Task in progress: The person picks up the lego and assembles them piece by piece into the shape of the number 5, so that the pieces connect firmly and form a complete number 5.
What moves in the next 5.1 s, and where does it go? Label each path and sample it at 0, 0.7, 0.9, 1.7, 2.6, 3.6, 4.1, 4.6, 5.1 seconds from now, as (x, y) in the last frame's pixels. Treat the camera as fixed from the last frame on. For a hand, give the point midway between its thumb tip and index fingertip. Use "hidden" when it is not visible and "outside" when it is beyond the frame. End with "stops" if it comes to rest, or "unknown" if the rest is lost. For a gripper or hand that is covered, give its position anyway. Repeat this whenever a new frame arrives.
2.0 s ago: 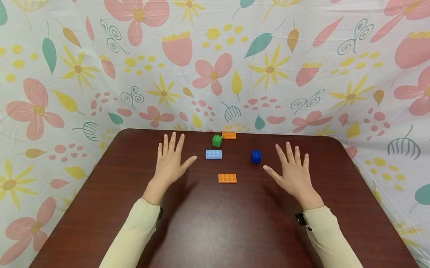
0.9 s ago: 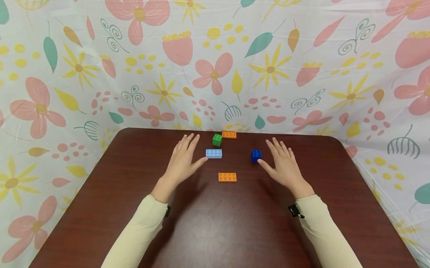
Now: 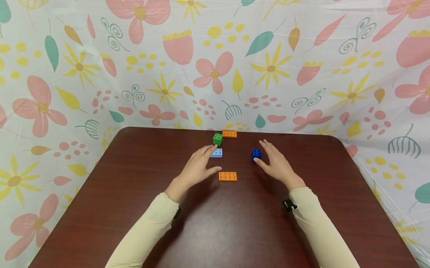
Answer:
flat orange lego plate: (228, 176) (228, 176) (228, 176) (228, 176) (228, 176) (230, 180) (231, 183) stops
dark blue square lego brick: (257, 155) (257, 155) (257, 155) (257, 155) (256, 156) (252, 160) (248, 165) (245, 171) (240, 177)
left hand: (226, 157) (234, 167) (235, 169) (232, 174) (232, 177) (234, 180) (235, 183) stops
right hand: (265, 151) (262, 153) (263, 153) (264, 153) (265, 155) (260, 159) (256, 164) (254, 170) (249, 176)

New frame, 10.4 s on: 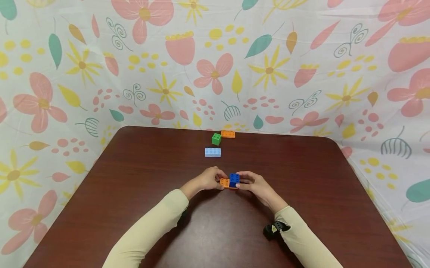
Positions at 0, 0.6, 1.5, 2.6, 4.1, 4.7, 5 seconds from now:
left hand: (233, 184) (231, 178) (220, 150) (219, 152) (216, 153) (220, 155) (221, 156)

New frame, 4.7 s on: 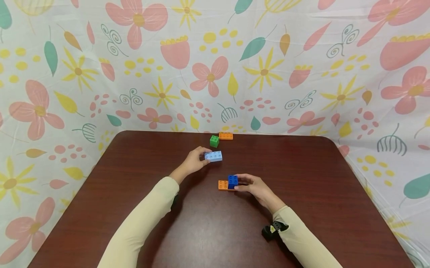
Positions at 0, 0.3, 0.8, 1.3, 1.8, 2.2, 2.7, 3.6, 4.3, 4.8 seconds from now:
light blue long lego brick: (214, 156) (214, 157) (216, 160) (218, 163) (221, 168) (224, 171) (226, 174) (228, 177) stops
left hand: (218, 157) (219, 157) (221, 160) (223, 164) (227, 168) (230, 171) (231, 175) (235, 178) stops

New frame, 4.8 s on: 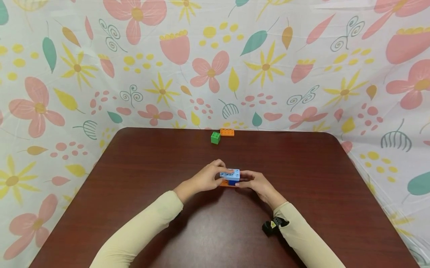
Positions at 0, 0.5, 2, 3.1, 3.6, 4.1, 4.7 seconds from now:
left hand: (236, 176) (237, 176) (237, 176) (230, 162) (222, 147) (219, 140) (218, 136)

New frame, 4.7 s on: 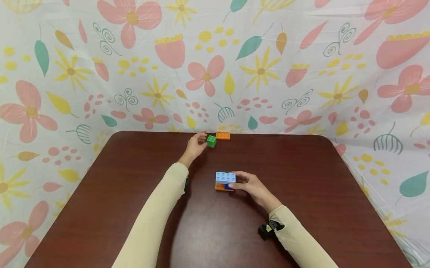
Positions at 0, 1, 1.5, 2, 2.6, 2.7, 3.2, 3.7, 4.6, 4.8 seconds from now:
green square lego brick: (211, 141) (212, 144) (211, 145) (212, 145) (215, 147) (216, 148) (217, 155) (217, 161) (219, 169) (219, 170)
left hand: (214, 139) (219, 141) (218, 143) (218, 144) (222, 146) (222, 147) (224, 153) (224, 159) (225, 167) (226, 169)

